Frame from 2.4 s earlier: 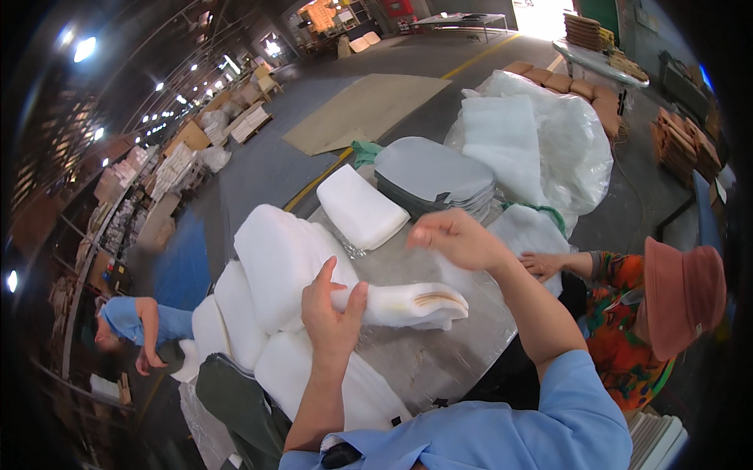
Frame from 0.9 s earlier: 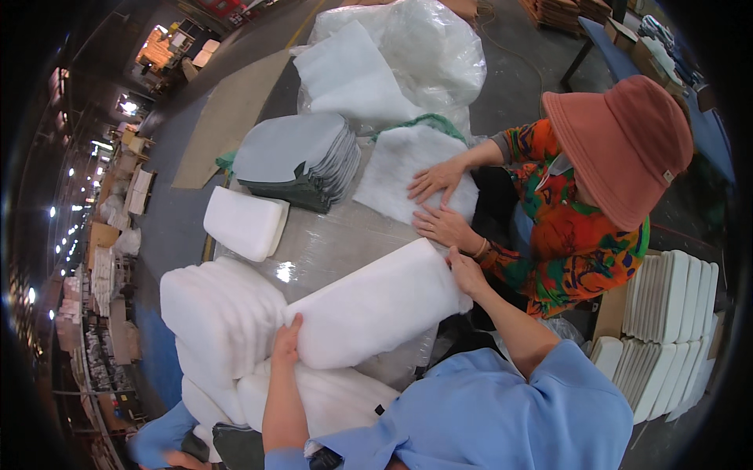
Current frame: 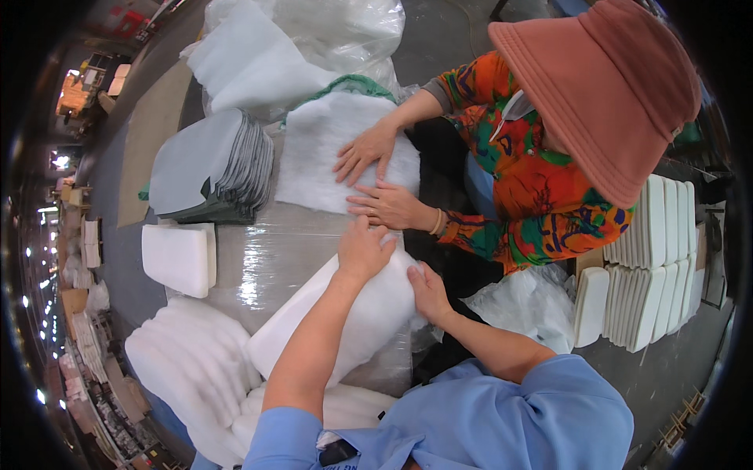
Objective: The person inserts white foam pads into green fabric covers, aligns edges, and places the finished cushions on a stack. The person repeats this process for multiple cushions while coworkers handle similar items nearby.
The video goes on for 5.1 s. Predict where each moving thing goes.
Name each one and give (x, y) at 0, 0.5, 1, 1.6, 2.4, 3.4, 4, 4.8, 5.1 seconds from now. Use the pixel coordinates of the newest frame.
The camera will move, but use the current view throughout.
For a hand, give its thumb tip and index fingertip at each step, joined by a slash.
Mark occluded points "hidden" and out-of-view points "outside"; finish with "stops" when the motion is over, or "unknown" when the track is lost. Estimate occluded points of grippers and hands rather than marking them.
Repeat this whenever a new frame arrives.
white batting-wrapped foam pad: (344, 315) (344, 315) (216, 359) (187, 371) (205, 382) (210, 356) (209, 353) (212, 340) (201, 315)
left hand: (394, 241)/(384, 234) (357, 228)/(343, 236) (144, 328)/(158, 342) (173, 381)/(145, 376) (201, 378)/(143, 384) (198, 388)/(129, 383) (139, 339)/(146, 335) (129, 358)/(143, 354) (102, 341)/(130, 327)
right hand: (408, 268)/(404, 271) (383, 266)/(375, 279) (205, 341)/(237, 331) (188, 370)/(207, 355) (165, 388)/(183, 365) (188, 313)/(208, 308) (229, 267)/(226, 251) (298, 307)/(283, 292) (289, 283)/(281, 270)

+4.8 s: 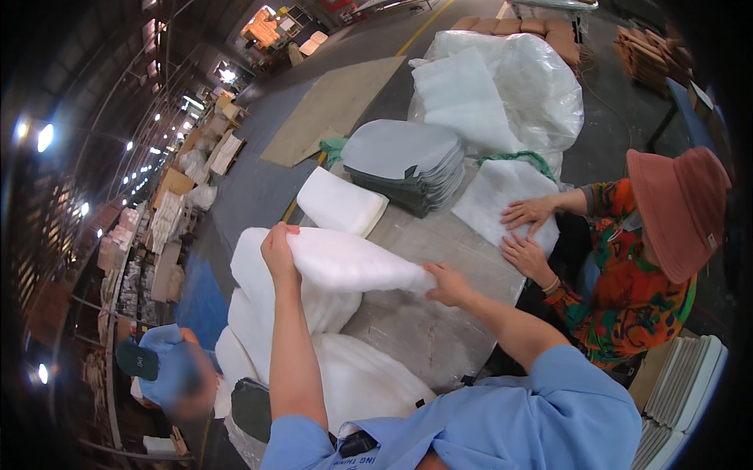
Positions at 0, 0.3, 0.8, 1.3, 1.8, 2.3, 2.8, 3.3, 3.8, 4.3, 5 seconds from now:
white batting-wrapped foam pad: (355, 263) (364, 241) (443, 307) (441, 303) (444, 302) stops
small scrap of white batting: hidden hidden (518, 313) hidden hidden hidden hidden hidden hidden (533, 335) hidden
left hand: (280, 223)/(295, 231) (263, 197)/(292, 209) (398, 273)/(379, 266) (472, 306)/(454, 278) (489, 330)/(473, 295) unknown
right hand: (427, 288)/(423, 271) (439, 264)/(438, 254) (498, 301)/(494, 295) (494, 297)/(505, 291) (520, 277)/(524, 276) (517, 283)/(522, 283) (499, 300)/(501, 296) (501, 355)/(507, 356) (553, 356)/(557, 359) (525, 296)/(525, 310) (466, 262)/(470, 263)

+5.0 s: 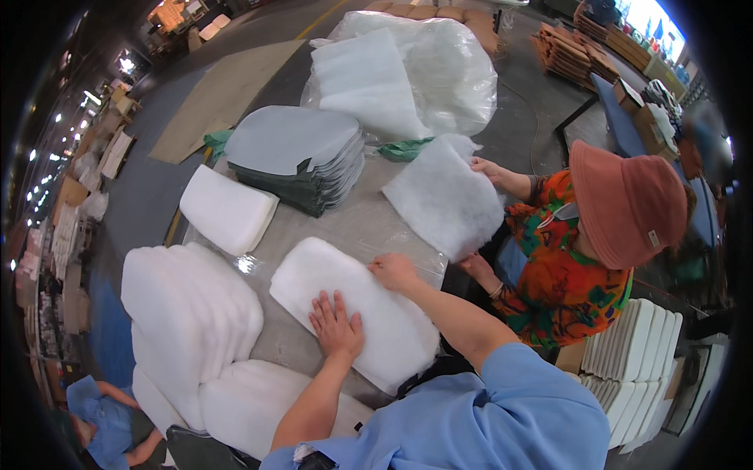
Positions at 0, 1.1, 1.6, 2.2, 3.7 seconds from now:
small scrap of white batting: hidden hidden (392, 271) hidden (420, 295)
left hand: (357, 315)/(334, 291) (355, 313)/(332, 290) (374, 279)/(363, 260) (352, 287)/(336, 263) (371, 308)/(357, 283)
right hand: (368, 267)/(373, 267) (376, 251)/(379, 253) (401, 232)/(397, 244) (442, 215)/(439, 222) (406, 257)/(414, 261)

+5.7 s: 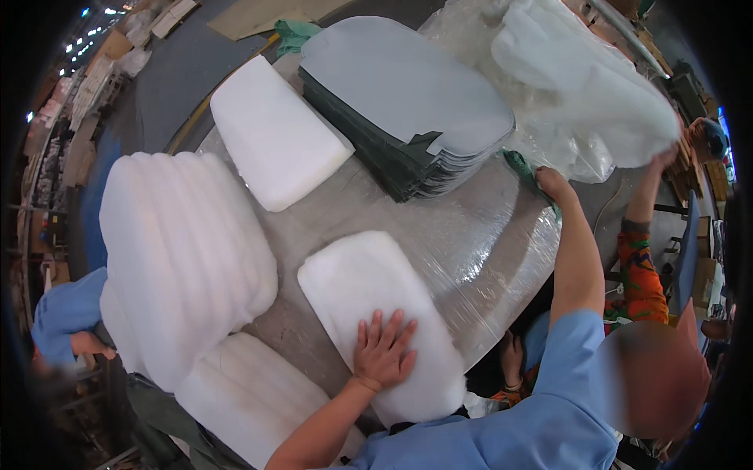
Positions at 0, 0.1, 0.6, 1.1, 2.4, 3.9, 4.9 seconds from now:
left hand: (410, 349)/(413, 321) (409, 348)/(411, 320) (408, 347)/(410, 316) (405, 337)/(399, 301) (406, 439)/(417, 411) (335, 287)/(329, 292) (320, 259)/(308, 264)
right hand: (531, 176)/(530, 180) (525, 179)/(523, 180) (530, 160)/(546, 156) (411, 337)/(432, 304) (440, 375)/(459, 348) (382, 302)/(392, 268) unknown

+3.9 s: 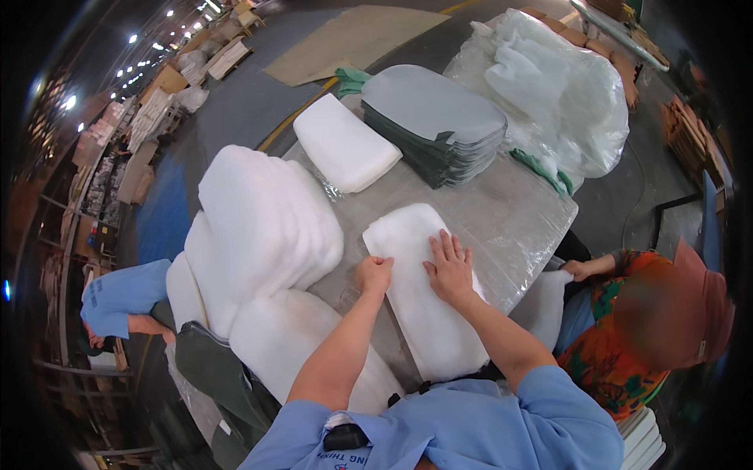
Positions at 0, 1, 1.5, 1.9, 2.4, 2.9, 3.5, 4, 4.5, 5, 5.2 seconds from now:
white batting-wrapped foam pad: (426, 291) (427, 293) (432, 296) (433, 299) (416, 300) (418, 285) (434, 279) (430, 279) (432, 280) (346, 287) (318, 307)
left hand: (390, 257)/(385, 264) (379, 237)/(369, 242) (387, 217)/(381, 224) (383, 215)/(379, 225) (376, 212)/(370, 217) (351, 234)/(346, 243) (348, 239)/(346, 248) (346, 244)/(345, 253) (346, 238)/(356, 248) (196, 287)/(203, 272) (217, 345)/(187, 315)

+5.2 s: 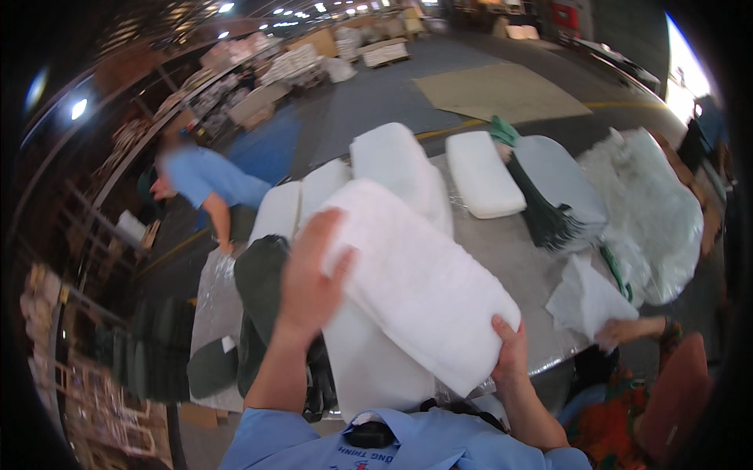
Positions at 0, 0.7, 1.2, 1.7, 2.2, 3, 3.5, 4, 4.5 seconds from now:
white batting-wrapped foam pad: (418, 282) (365, 318) (371, 319) (364, 322) (357, 330) (360, 345) (354, 340) stops
left hand: (346, 252)/(338, 212) (337, 289)/(315, 269) (299, 290)/(280, 281) (271, 304)/(263, 296) (255, 322)/(249, 311) (270, 323)/(261, 316) (264, 326)/(256, 315) (250, 378)/(239, 365) (273, 453)/(271, 450)
right hand: (495, 315)/(498, 301) (424, 329)/(437, 315) (422, 329)/(432, 316) (420, 330)/(437, 315) (412, 379)/(434, 370) (410, 388)/(437, 385) (408, 379)/(450, 365) (369, 380)/(380, 345) (346, 364)/(348, 327)

